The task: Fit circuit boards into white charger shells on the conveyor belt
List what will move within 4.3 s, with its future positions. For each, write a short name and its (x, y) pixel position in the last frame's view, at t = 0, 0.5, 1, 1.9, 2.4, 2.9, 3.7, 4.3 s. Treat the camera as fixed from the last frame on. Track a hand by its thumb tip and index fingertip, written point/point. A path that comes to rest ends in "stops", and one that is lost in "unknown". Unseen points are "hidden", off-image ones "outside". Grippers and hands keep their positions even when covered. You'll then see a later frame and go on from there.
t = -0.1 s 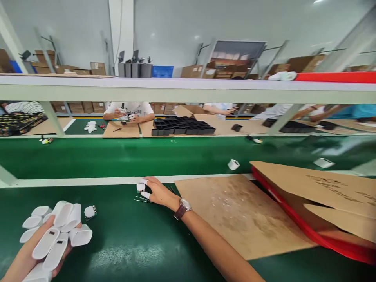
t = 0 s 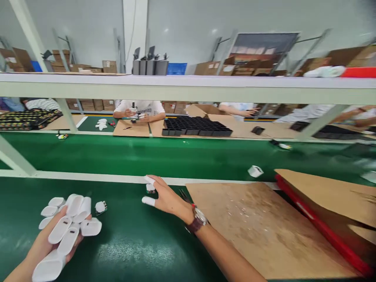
large bunch of white charger shells: (68, 231) (105, 236) (92, 237) hidden hidden hidden hidden hidden
circuit board with white cap: (150, 187) (151, 189) (151, 189) (151, 189) (151, 189) (151, 189) (144, 189) (127, 204)
left hand: (72, 205)/(84, 209) (107, 208)/(113, 230) (82, 213)/(89, 216) (44, 194)/(44, 187) (67, 228)/(73, 211) (97, 228)/(109, 214) (80, 196)/(87, 193) (92, 204)/(93, 199)
right hand: (144, 201)/(142, 179) (107, 259)/(110, 206) (119, 231)/(116, 205) (79, 198)/(67, 199) (124, 212)/(118, 207) (117, 195)/(110, 191) (144, 190)/(141, 191) (116, 238)/(118, 237)

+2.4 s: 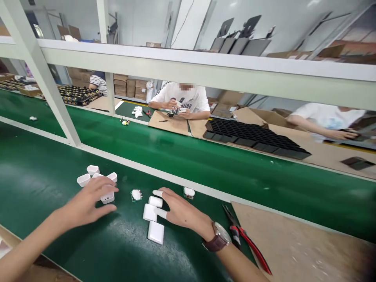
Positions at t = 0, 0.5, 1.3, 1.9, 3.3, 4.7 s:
circuit board with white cap: (189, 192) (189, 192) (183, 190) (166, 200) (171, 209) (172, 213)
white charger shell: hidden hidden hidden hidden (181, 203) (171, 204)
left hand: (111, 205)/(117, 191) (134, 213)/(146, 204) (120, 177)/(124, 176) (133, 189)/(133, 185) (155, 214)/(157, 212) (150, 214)/(156, 193)
right hand: (162, 207)/(155, 200) (155, 188)/(148, 181) (183, 191)/(179, 191) (153, 230)/(155, 230) (171, 223)/(170, 201) (174, 221)/(172, 206)

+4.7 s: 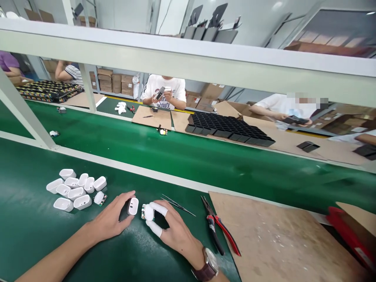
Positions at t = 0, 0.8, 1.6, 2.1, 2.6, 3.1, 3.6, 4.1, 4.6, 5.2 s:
circuit board with white cap: (147, 211) (140, 217) (139, 216) (139, 216) (144, 212) hidden hidden hidden hidden hidden
circuit board with white cap: (54, 133) (54, 133) (54, 133) (54, 133) (54, 133) (54, 133) (150, 194) (142, 209) stops
white charger shell: (133, 206) (133, 220) (134, 219) (136, 222) (156, 229) (201, 178) stops
white charger shell: hidden hidden hidden hidden hidden hidden hidden (101, 182) (128, 205) (130, 207)
left hand: (130, 214)/(134, 192) (134, 222)/(141, 201) (135, 225)/(141, 196) (136, 225)/(140, 206) (136, 212)/(137, 216) (120, 144)/(117, 142) (136, 189)/(142, 182) (102, 181)/(94, 185) (138, 211)/(132, 208) (134, 219)/(135, 202)
right hand: (151, 218)/(148, 204) (147, 225)/(143, 204) (142, 222)/(141, 208) (148, 215)/(141, 209) (158, 206)/(144, 196) (160, 210)/(143, 198) (146, 209)/(148, 189) (141, 204)/(139, 201) (145, 214)/(139, 203) (147, 218)/(150, 192)

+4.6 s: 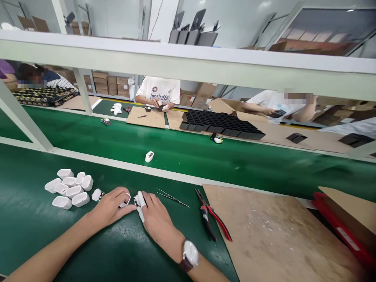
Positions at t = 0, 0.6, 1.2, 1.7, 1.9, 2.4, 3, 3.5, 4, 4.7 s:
white charger shell: (125, 200) (126, 201) (127, 202) (127, 202) (128, 202) (130, 205) (127, 200) (124, 198) (128, 199) (131, 205)
left hand: (134, 205)/(129, 203) (131, 213)/(131, 197) (129, 209)/(133, 190) (129, 208)/(134, 191) (130, 211)/(134, 192) (132, 214)/(133, 192) (128, 206)/(129, 187) (129, 205)/(129, 186) (131, 208)/(130, 186) (132, 215)/(133, 189)
right hand: (142, 208)/(136, 199) (143, 212)/(145, 187) (142, 209)/(133, 197) (145, 211)/(136, 207) (142, 211)/(135, 204) (136, 213)/(131, 204) (144, 207)/(138, 196) (143, 205)/(134, 193) (141, 206)/(135, 194) (135, 213)/(131, 211)

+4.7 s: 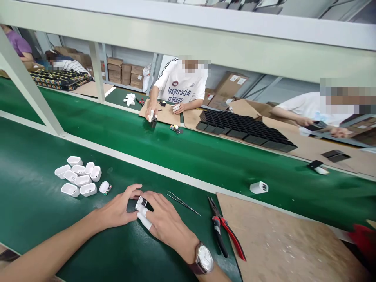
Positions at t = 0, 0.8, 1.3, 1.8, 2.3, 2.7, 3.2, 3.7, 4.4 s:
circuit board with white cap: (105, 187) (105, 187) (105, 187) (105, 187) (105, 188) (144, 201) (144, 206) (145, 204) (142, 198)
white charger shell: (140, 204) (144, 203) (164, 208) (161, 150) (155, 156) stops
white charger shell: hidden hidden hidden hidden (87, 191) (107, 202) (132, 195) stops
left hand: (138, 213)/(141, 186) (138, 206)/(141, 210) (142, 198)/(147, 197) (151, 143)/(143, 140) (88, 194)/(83, 190) (105, 206)/(100, 212) (138, 205)/(137, 190) (138, 211)/(138, 191) (135, 209)/(138, 180)
right hand: (143, 213)/(138, 209) (157, 204)/(145, 199) (159, 203)/(152, 196) (150, 197)/(147, 191) (104, 200)/(106, 187) (139, 207)/(146, 188) (147, 213)/(142, 203) (149, 215)/(142, 194) (150, 202)/(143, 192)

